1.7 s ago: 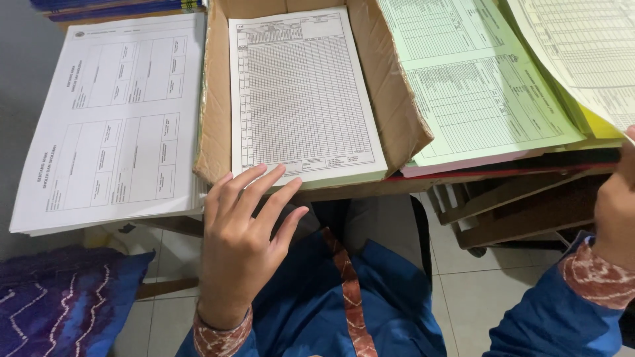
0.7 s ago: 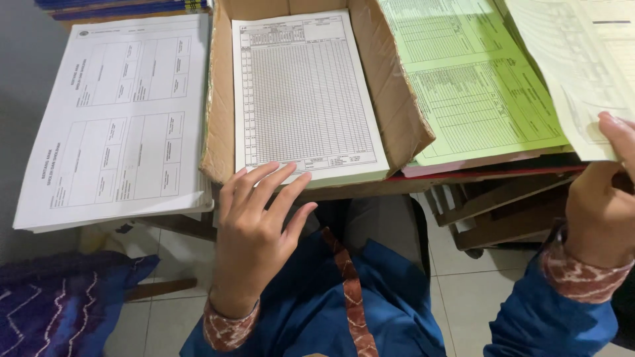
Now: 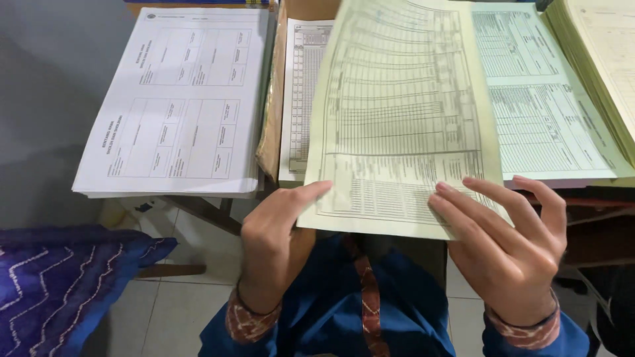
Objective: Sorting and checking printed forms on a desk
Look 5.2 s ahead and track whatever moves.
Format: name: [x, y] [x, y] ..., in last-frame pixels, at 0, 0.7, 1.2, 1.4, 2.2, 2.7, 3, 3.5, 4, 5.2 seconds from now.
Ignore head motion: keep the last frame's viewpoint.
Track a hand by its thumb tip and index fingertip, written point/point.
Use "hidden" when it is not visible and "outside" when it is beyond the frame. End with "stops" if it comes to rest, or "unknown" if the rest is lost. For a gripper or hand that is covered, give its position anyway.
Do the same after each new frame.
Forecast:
yellow printed form: [402, 119] [333, 126] [338, 109] [337, 102] [337, 102] [337, 102] [337, 102] [337, 102] hidden hidden
green printed form: [531, 87] [531, 87] [531, 87] [518, 92] [529, 96] [543, 85] [420, 112] [340, 121] [336, 91] [343, 86]
white printed form: [179, 94] [179, 94] [179, 94] [179, 94] [179, 94] [179, 94] [179, 94] [179, 94] [179, 94] [418, 177]
left hand: [321, 201]/[329, 186] [350, 216]/[346, 195] [345, 193]/[340, 170] [347, 196]/[340, 161] [356, 205]/[349, 173] [351, 206]/[346, 176] [333, 193]/[336, 214] [281, 207]/[289, 205] [235, 217]/[195, 181] [266, 276]/[279, 270]
right hand: [444, 201]/[429, 204] [379, 213]/[384, 193] [489, 193]/[491, 179] [492, 195]/[483, 181] [575, 159]/[573, 158] [584, 152]/[564, 137] [366, 208]/[355, 197] [353, 229]/[355, 191] [338, 196]/[344, 168] [444, 184]/[519, 105]

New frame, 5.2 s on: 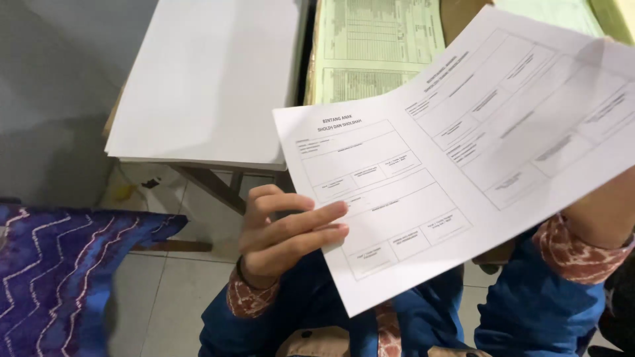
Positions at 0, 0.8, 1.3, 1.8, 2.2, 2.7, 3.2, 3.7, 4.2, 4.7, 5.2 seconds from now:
white printed form: [446, 159] [491, 202] [501, 198] [473, 206] [419, 123] [392, 53] [384, 55] [382, 56] [395, 54] stops
left hand: [330, 235]/[342, 229] [346, 182]/[363, 159] [436, 219]/[425, 219] [395, 165]/[399, 148] [348, 180]/[365, 167] [401, 156]/[410, 124] [387, 149]/[381, 120] [392, 160]/[390, 126] [401, 188]/[391, 156] [354, 167]/[342, 98] [358, 152]/[354, 86]

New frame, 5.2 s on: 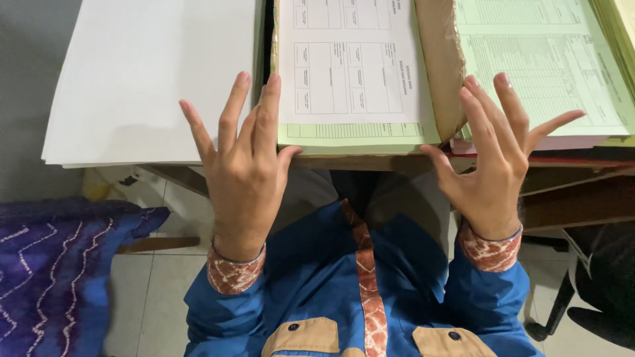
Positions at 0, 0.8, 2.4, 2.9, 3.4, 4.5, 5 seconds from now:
yellow printed form: hidden hidden hidden hidden [581, 64] [415, 46] [463, 21]
left hand: [301, 146]/[274, 82] [314, 148]/[297, 93] [324, 130]/[311, 72] [328, 129]/[314, 70] [331, 134]/[317, 76] [393, 154]/[349, 99] [383, 138]/[372, 131]

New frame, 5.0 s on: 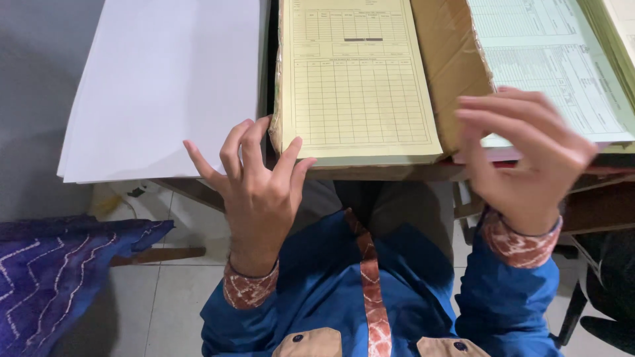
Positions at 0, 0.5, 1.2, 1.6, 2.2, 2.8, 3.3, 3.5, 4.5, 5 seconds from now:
green printed form: [546, 48] [556, 61] [578, 52] [580, 50] [578, 56] [524, 62] [459, 24] [389, 44] [354, 44] [348, 43]
left hand: [314, 155]/[301, 150] [313, 150]/[296, 139] [321, 153]/[301, 125] [321, 153]/[299, 124] [317, 154]/[299, 124] [319, 155]/[295, 123] [338, 145]/[340, 148] [315, 138]/[305, 147] [294, 144]/[279, 127] [302, 151]/[270, 113]
right hand: [466, 117]/[461, 115] [530, 152]/[520, 136] [550, 144]/[543, 132] [545, 132]/[549, 133] [601, 120]/[588, 114] [585, 149]/[567, 139] [386, 156]/[370, 143] [362, 163]/[372, 137] [386, 143]/[386, 136] [365, 146]/[368, 132]

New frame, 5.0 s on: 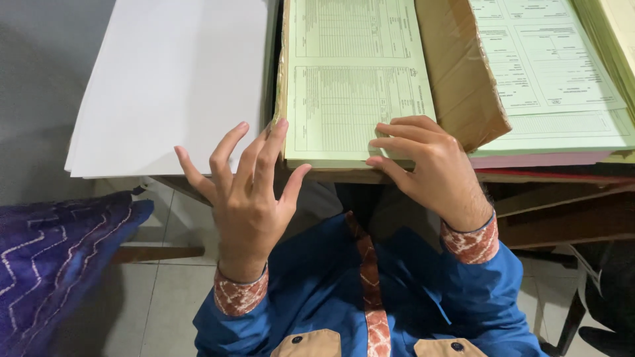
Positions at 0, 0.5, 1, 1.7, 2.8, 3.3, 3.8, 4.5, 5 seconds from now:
green printed form: [357, 62] [422, 149] [422, 149] [422, 149] [422, 149] [422, 149] [422, 149] hidden hidden
blank white sheet: [181, 74] [176, 81] [197, 93] [361, 81] [359, 55] [371, 49] [371, 49] [371, 49] hidden
yellow printed form: outside outside outside outside hidden hidden [619, 77] [416, 83] [371, 81]
left hand: [310, 161]/[282, 124] [277, 184]/[228, 142] [216, 178]/[226, 172] [415, 149]/[424, 135] [412, 153]/[378, 106] [415, 172]/[386, 119] [416, 158]/[408, 117] [353, 163]/[355, 156] [395, 204]/[376, 158]
right hand: [370, 158]/[373, 146] [406, 157]/[406, 157] [441, 158]/[436, 163] [475, 151]/[472, 145] unknown

